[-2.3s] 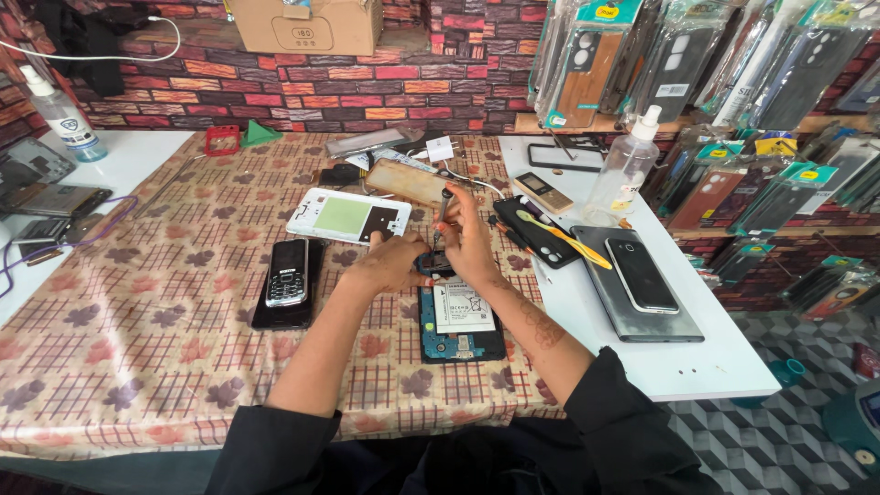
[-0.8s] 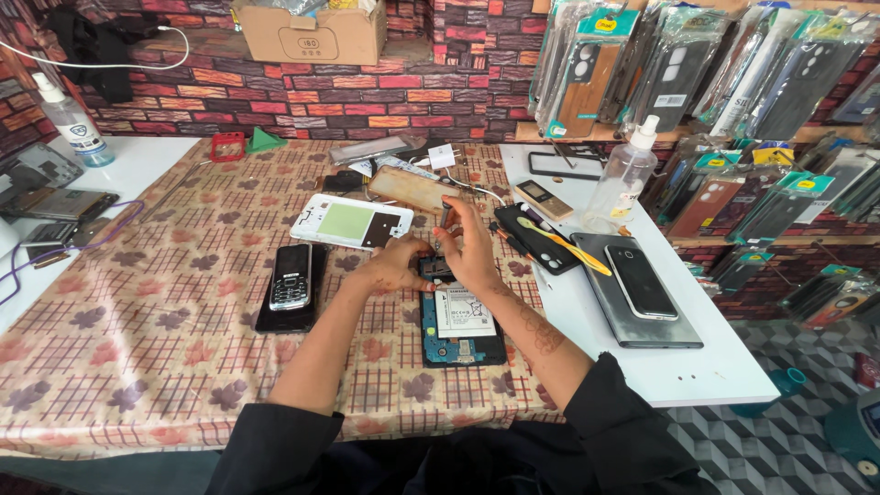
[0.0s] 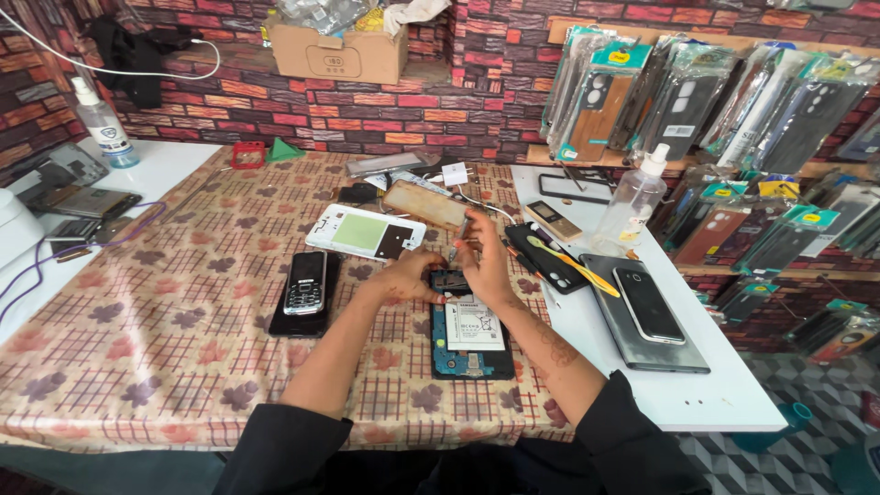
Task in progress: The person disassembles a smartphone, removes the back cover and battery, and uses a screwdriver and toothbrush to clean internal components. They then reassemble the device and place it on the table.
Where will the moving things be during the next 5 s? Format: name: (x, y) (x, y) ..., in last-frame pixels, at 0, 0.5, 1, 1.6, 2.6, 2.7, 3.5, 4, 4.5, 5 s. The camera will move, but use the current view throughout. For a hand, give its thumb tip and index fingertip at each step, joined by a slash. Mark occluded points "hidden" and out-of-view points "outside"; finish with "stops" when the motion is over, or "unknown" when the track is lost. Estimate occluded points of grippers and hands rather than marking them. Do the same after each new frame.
small silver screwdriver: (461, 239) (458, 240) (448, 240) (457, 238) (459, 239) (458, 238) (481, 237) (478, 239) (474, 245) (474, 246)
left hand: (442, 307)/(444, 266) (442, 308)/(441, 269) (443, 306)/(439, 266) (441, 308)/(437, 271) (440, 273)/(437, 270) (439, 271)/(437, 269) (404, 290)/(398, 282) (426, 281)/(418, 271) (439, 310)/(432, 267) (444, 283)/(430, 267)
right hand: (457, 240)/(466, 209) (452, 240)/(460, 211) (443, 252)/(449, 221) (463, 249)/(464, 210) (460, 244)/(473, 207) (460, 243)/(474, 206) (477, 242)/(500, 213) stops

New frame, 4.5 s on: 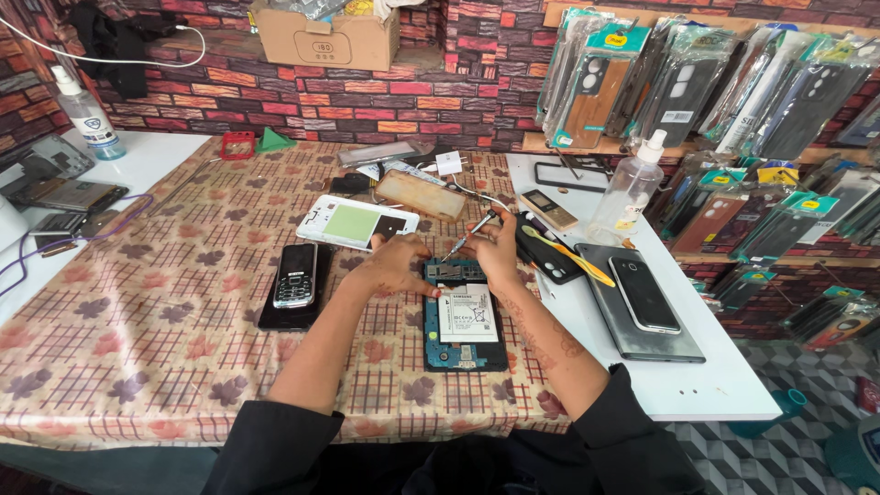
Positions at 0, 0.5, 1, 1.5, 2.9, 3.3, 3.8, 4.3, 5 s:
small silver screwdriver: (467, 237) (467, 237) (466, 239) (480, 227) (500, 219) (489, 239) (488, 238) (486, 237) (481, 244)
left hand: (432, 302)/(425, 259) (437, 275)/(424, 259) (434, 272)/(427, 258) (431, 275)/(423, 263) (434, 286)/(424, 260) (436, 300)/(428, 258) (421, 325)/(429, 258) (423, 314)/(433, 255) (437, 276)/(439, 255)
right hand: (471, 239)/(493, 210) (471, 237)/(493, 207) (469, 242)/(486, 210) (476, 234)/(498, 201) (496, 221)/(503, 209) (482, 242)/(492, 229) (479, 240)/(487, 231) (470, 250)/(483, 231) (468, 255)/(474, 245)

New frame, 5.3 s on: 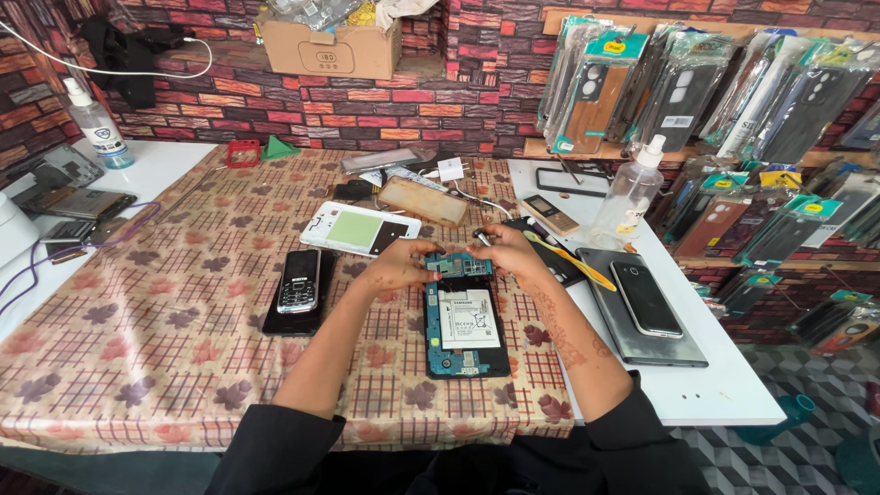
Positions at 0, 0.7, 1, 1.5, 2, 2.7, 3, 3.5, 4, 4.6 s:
small silver screwdriver: (484, 239) (494, 247) (508, 246) hidden hidden (515, 279) stops
blue phone circuit board: (432, 311) (416, 304) (385, 291) (383, 289) (386, 291) (443, 345) (445, 354) (450, 330) (455, 326) (451, 340)
black phone chassis with white battery: (466, 319) (466, 319) (466, 319) (463, 321) (459, 304) (458, 263) (458, 260) (461, 244) stops
yellow toothbrush: (571, 260) (571, 260) (571, 260) (571, 260) (571, 260) (580, 265) (551, 276) (542, 250) (538, 244) (534, 286)
left hand: (440, 276)/(439, 251) (420, 255)/(429, 249) (404, 248)/(419, 237) (396, 241)/(410, 229) (400, 242)/(413, 234) (445, 302)/(461, 284) (448, 311)/(471, 291) (454, 287)/(467, 267) (448, 281)/(457, 268) (451, 312)/(459, 285)
right hand: (474, 251)/(475, 237) (504, 218)/(502, 213) (504, 215)/(501, 218) (459, 291)/(451, 253) (460, 304)/(456, 254) (519, 245)/(534, 226) (540, 245)/(538, 227) (538, 226)/(533, 211) (530, 221)/(521, 223) (525, 287)/(526, 286)

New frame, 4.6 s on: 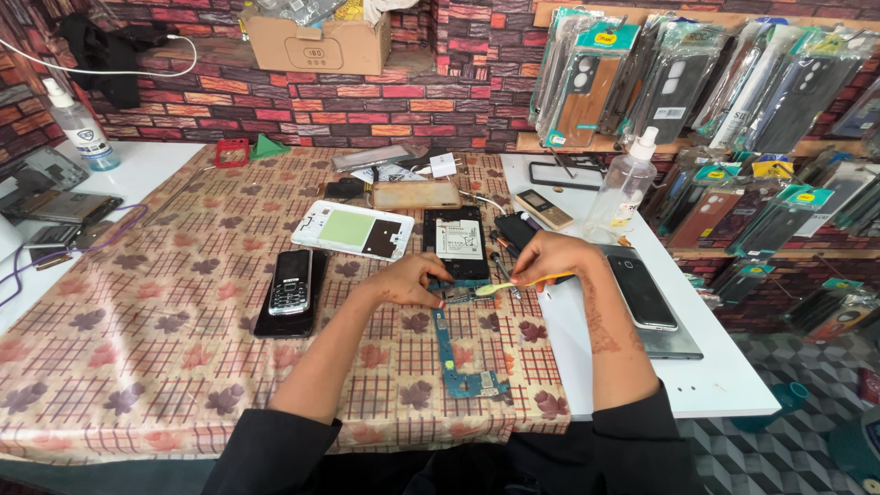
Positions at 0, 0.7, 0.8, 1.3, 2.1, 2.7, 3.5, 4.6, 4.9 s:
yellow toothbrush: (525, 282) (506, 274) (501, 271) (500, 274) (496, 272) (473, 270) (475, 271) (504, 279) (481, 284)
left hand: (443, 310)/(451, 282) (447, 308)/(451, 296) (446, 309)/(450, 297) (445, 310)/(452, 298) (434, 317)/(427, 283) (432, 317)/(421, 286) (433, 327)/(429, 292) (432, 334)/(428, 281) (431, 335)/(428, 281)
right hand: (517, 283)/(518, 282) (495, 275)/(500, 272) (489, 275)/(495, 270) (491, 280)/(496, 272) (487, 278)/(502, 269) (462, 280)/(479, 269) (461, 282)/(480, 270) (497, 289)/(508, 275) (473, 295)/(482, 280)

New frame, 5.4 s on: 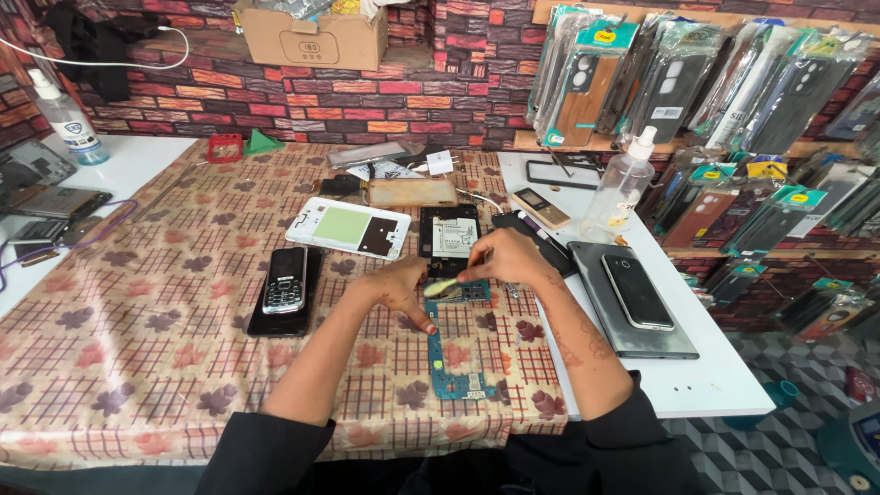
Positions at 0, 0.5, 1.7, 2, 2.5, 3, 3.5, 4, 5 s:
yellow toothbrush: (472, 274) (475, 277) (489, 274) (493, 274) (496, 273) (471, 268) (499, 274) (501, 282) (503, 268)
left hand: (427, 334)/(421, 280) (426, 334)/(422, 282) (432, 304)/(418, 281) (435, 304)/(419, 281) (435, 303)/(421, 279) (440, 303)/(423, 284) (439, 303)/(420, 285) (452, 303)/(428, 279) (452, 303)/(424, 287)
right hand: (461, 284)/(474, 271) (466, 287)/(478, 272) (482, 282)/(493, 268) (483, 282)/(494, 266) (489, 282)/(500, 267) (459, 276)/(475, 265) (491, 279)/(505, 272) (493, 286)/(497, 273) (493, 274)/(498, 266)

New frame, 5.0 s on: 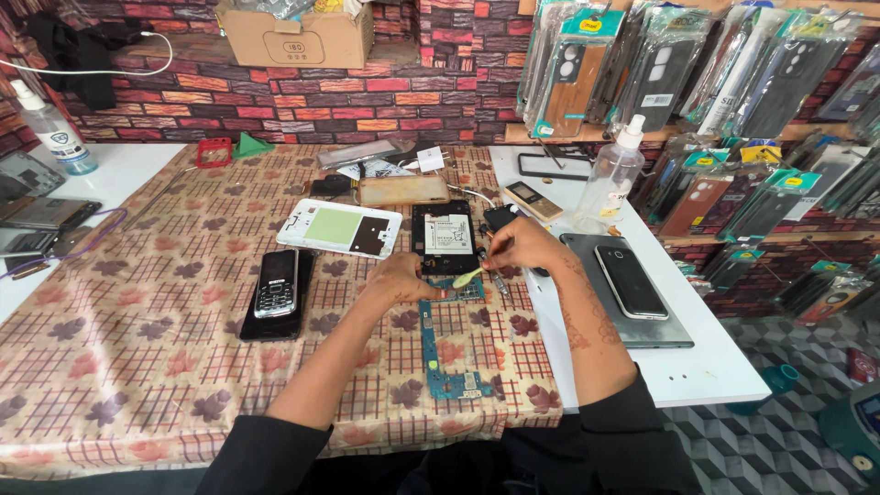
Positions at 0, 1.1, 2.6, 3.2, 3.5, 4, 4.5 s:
yellow toothbrush: (495, 263) (509, 261) (503, 265) (477, 280) (467, 276) (473, 281) (474, 289)
right hand: (485, 269)/(490, 261) (501, 266)/(508, 257) (495, 272)/(501, 263) (476, 289)/(472, 279) (467, 284)/(467, 272) (475, 289)/(474, 275) (476, 300)/(476, 287)

